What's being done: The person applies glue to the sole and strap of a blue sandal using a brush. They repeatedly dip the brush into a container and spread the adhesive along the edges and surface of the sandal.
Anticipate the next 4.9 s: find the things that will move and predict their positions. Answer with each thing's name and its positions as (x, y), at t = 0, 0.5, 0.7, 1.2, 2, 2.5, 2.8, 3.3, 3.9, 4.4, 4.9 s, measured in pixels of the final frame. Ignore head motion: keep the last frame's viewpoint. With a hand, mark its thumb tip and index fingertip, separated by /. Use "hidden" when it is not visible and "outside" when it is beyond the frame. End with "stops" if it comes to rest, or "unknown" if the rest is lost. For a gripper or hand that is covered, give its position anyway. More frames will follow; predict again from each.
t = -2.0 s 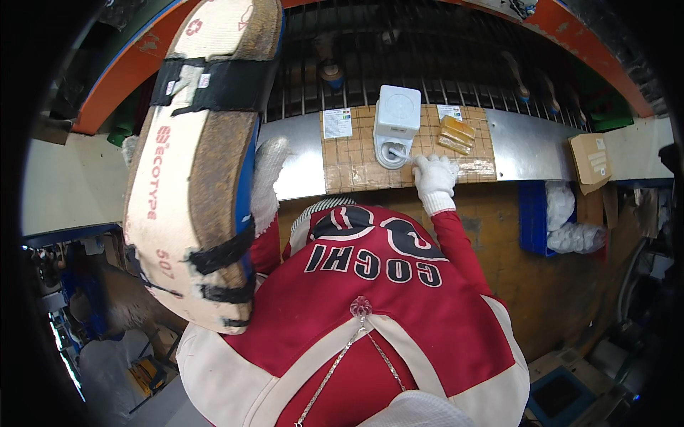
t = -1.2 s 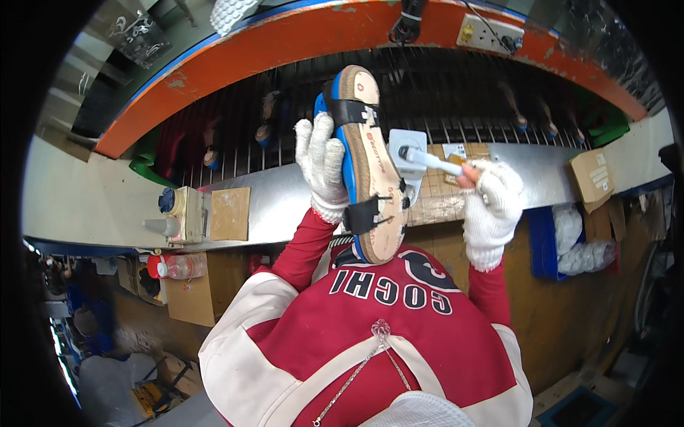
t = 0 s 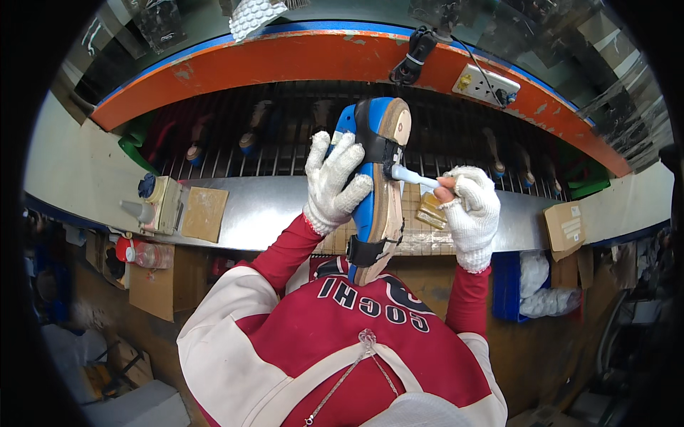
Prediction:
black-strapped sandal on blue last: (378, 190) (377, 181) (372, 180) (358, 183) (335, 181) (344, 182) (349, 177) (369, 179) (372, 201) (384, 219) (332, 201)
white-handled glue brush: (417, 179) (412, 209) (406, 220) (399, 220) (376, 207) (382, 203) (390, 201) (402, 204) (390, 172) (407, 178) (399, 229)
left hand: (369, 186)/(371, 180) (373, 173)/(371, 156) (369, 170)/(364, 151) (357, 172)/(347, 146) (329, 171)/(321, 143) (338, 172)/(329, 141) (344, 170)/(334, 138) (364, 192)/(347, 144) (377, 250)/(379, 204) (382, 267)/(400, 233) (299, 191)/(328, 173)
right hand: (433, 194)/(441, 183) (425, 221)/(435, 210) (423, 229)/(433, 219) (410, 239)/(408, 237) (390, 222)/(394, 215) (396, 221)/(402, 215) (399, 216)/(407, 209) (409, 219)/(416, 211) (395, 185)/(400, 176) (410, 185)/(412, 176) (407, 242)/(410, 240)

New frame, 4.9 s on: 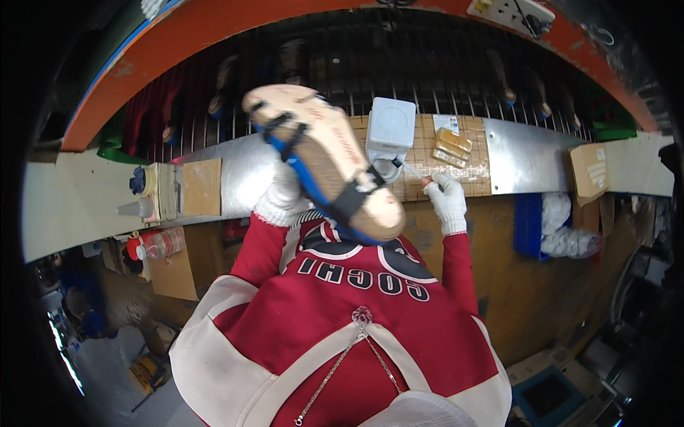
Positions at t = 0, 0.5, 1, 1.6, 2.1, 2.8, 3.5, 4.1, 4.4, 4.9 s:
black-strapped sandal on blue last: (326, 160) (266, 173) (334, 172) (373, 177) (367, 174) (370, 180) (359, 174) (359, 177) (354, 167) (349, 157)
white-handled glue brush: (413, 171) (395, 171) (409, 153) (414, 117) (414, 107) (419, 151) (405, 164) (403, 141) (399, 161) (397, 184)
left hand: (282, 159)/(317, 125) (258, 184)/(280, 162) (295, 137)/(331, 135) (364, 156)/(369, 135) (362, 158)/(363, 134) (359, 142)/(370, 135) (333, 140)/(347, 131) (344, 148)/(349, 135) (339, 138)/(344, 126) (340, 124)/(340, 111)
right hand: (423, 185)/(425, 183) (410, 184)/(415, 182) (422, 167)/(428, 163) (436, 146)/(445, 137) (434, 126)/(443, 115) (439, 162)/(447, 151) (421, 184)/(426, 176) (423, 161)/(433, 150) (420, 177)/(430, 166) (421, 187)/(429, 176)

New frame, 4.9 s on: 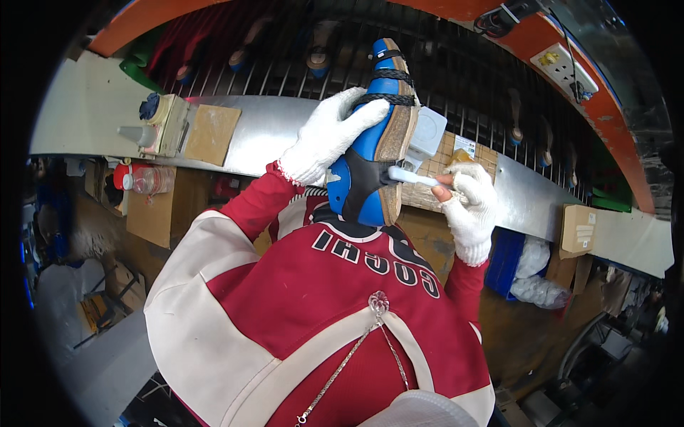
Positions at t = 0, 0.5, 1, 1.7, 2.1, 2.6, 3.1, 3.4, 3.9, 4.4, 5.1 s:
black-strapped sandal on blue last: (381, 139) (369, 132) (361, 135) (347, 130) (348, 134) (359, 139) (389, 153) (392, 178) (396, 171) (380, 142) (392, 97)
white-handled glue brush: (414, 178) (417, 186) (403, 173) (395, 179) (395, 172) (409, 174) (434, 162) (437, 168) (439, 175) (443, 128) (463, 127)
left hand: (386, 105)/(383, 97) (364, 101)/(358, 95) (364, 110)/(348, 95) (348, 100)/(342, 93) (345, 99)/(338, 97) (356, 95)/(360, 100) (421, 142)/(432, 133) (421, 160)/(448, 170) (395, 146)/(416, 165) (373, 103)/(402, 121) (339, 87)/(348, 88)
right hand: (435, 187)/(444, 179) (432, 204)/(434, 200) (421, 192)/(430, 187) (410, 191)/(413, 180) (412, 188)/(418, 179) (422, 188)/(428, 176) (440, 177)/(449, 165) (447, 182)/(455, 170) (458, 194)/(466, 187) (458, 156)/(467, 157) (429, 119)/(434, 118)

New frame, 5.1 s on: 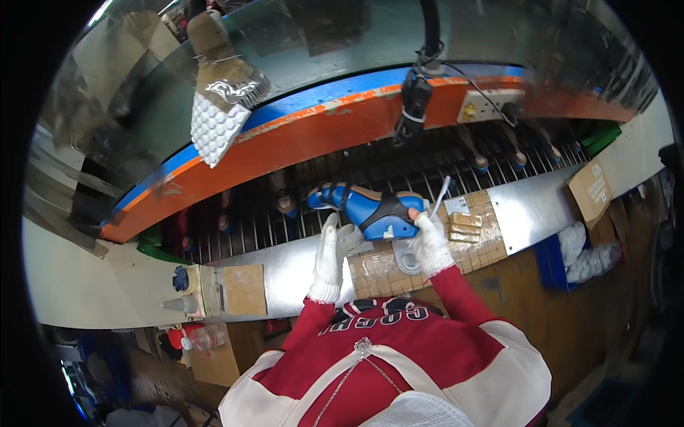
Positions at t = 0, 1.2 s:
left hand: (326, 228)/(335, 216) (297, 207)/(297, 206)
right hand: (409, 211)/(413, 204) (463, 159)/(475, 155)

